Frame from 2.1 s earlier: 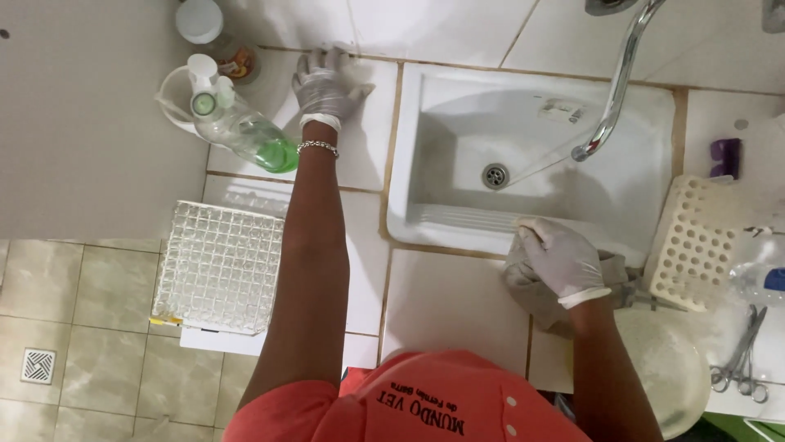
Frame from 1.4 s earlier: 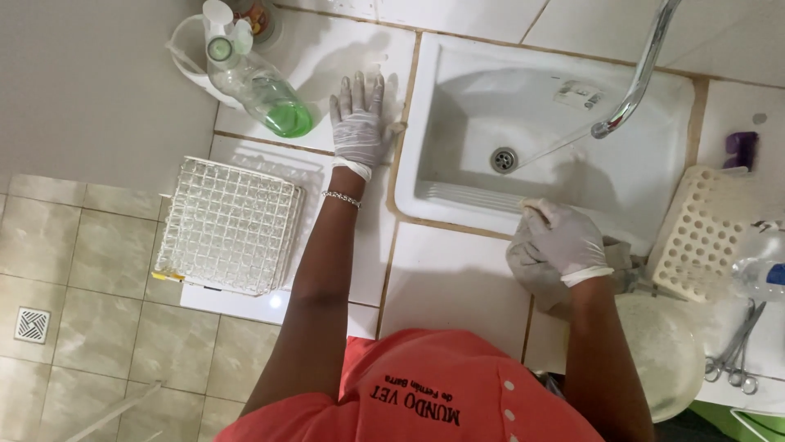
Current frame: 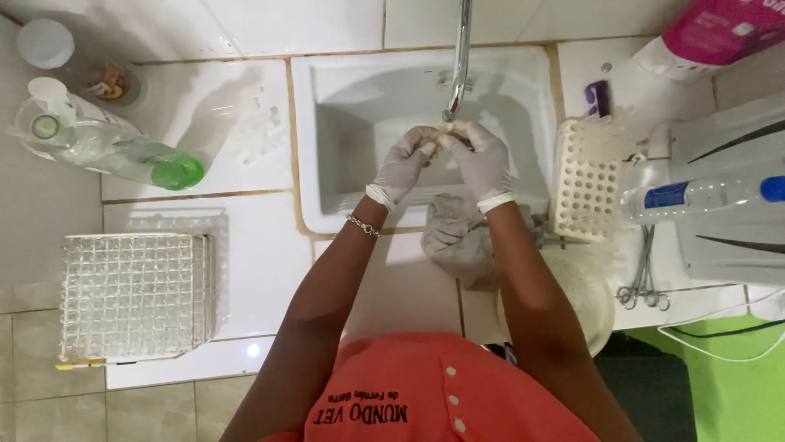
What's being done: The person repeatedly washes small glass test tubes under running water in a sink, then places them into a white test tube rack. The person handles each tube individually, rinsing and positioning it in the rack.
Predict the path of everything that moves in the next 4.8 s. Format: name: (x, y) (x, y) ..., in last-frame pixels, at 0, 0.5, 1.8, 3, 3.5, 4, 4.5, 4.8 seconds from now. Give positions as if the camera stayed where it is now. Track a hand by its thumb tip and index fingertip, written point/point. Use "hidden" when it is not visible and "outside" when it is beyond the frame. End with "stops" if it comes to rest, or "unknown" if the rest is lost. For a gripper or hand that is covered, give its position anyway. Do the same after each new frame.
left hand: (432, 145)/(439, 135) (423, 142)/(429, 140) (433, 128)/(438, 114) (424, 118)/(435, 129) (442, 127)/(443, 120) (442, 125)/(446, 119) (424, 128)/(432, 142) (417, 125)/(434, 146)
right hand: (443, 136)/(445, 124) (439, 128)/(446, 111) (449, 122)/(440, 125) (445, 132)/(450, 123) (444, 160)/(457, 137) (440, 154)/(450, 137) (433, 139)/(440, 125) (453, 137)/(461, 126)

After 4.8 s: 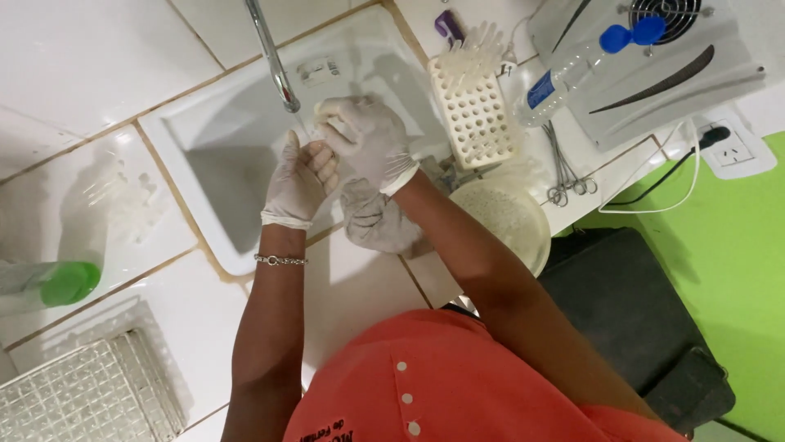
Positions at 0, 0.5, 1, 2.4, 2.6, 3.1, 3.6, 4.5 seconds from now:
small clear glass test tube: (315, 129) (406, 115) (509, 54) (499, 59) hidden hidden hidden hidden
small clear glass test tube: hidden hidden hidden hidden hidden (137, 210) (258, 185) (299, 132)
left hand: (290, 134)/(318, 146) (281, 141)/(303, 141) (282, 151)/(299, 152) (270, 156)/(281, 156) (267, 161)/(271, 159) (164, 221)/(165, 215) (253, 171)/(251, 164) (297, 128)/(306, 120)
right hand: (319, 131)/(320, 118) (401, 113)/(400, 107) (522, 76)/(531, 14) (509, 66)/(504, 74) (502, 69)/(515, 62) (354, 126)/(362, 108) (307, 149)/(304, 140) (307, 128)/(300, 117)

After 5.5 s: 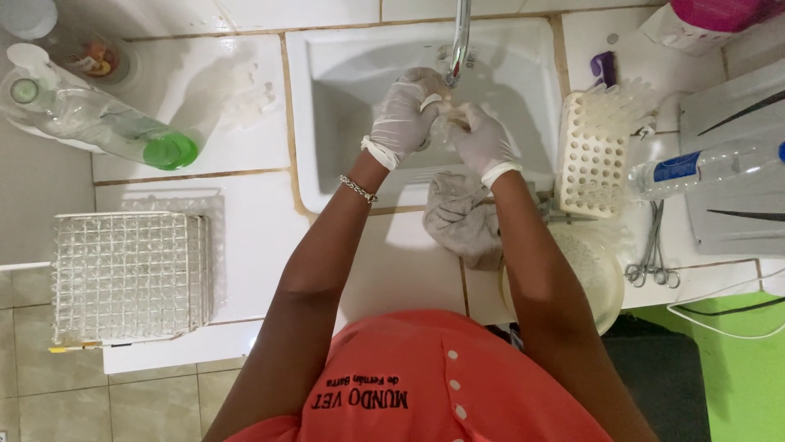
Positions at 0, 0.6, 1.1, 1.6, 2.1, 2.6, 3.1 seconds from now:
small clear glass test tube: (444, 106) (434, 105) (429, 111) (439, 113) (433, 108) (405, 92) (414, 74)
left hand: (444, 102)/(450, 94) (434, 104)/(443, 93) (416, 126)/(422, 115) (436, 129)/(436, 120) (423, 124)/(425, 125) (392, 85)/(405, 75) (399, 71)/(412, 69)
right hand: (454, 125)/(448, 116) (446, 116)/(433, 115) (438, 102)/(445, 95) (441, 100)/(450, 88) (445, 94)/(452, 78) (443, 112)/(444, 98) (443, 115)/(441, 104)

